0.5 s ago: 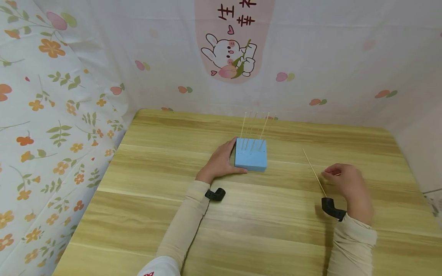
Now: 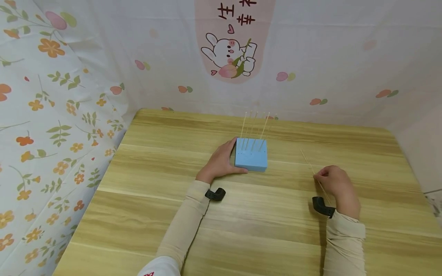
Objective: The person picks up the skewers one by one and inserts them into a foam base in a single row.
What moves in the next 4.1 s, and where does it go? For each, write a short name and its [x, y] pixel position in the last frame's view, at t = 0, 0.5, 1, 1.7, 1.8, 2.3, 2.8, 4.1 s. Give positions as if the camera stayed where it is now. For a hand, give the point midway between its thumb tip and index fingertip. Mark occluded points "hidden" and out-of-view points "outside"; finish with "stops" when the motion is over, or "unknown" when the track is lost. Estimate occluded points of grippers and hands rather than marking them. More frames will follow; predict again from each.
thin bamboo skewer: [318, 179] [317, 152] [299, 121] [282, 127] [280, 128] [273, 130] stops
right hand: [320, 178] [317, 153] [289, 129] [278, 135] [276, 135] [272, 138] [272, 138] [283, 157]

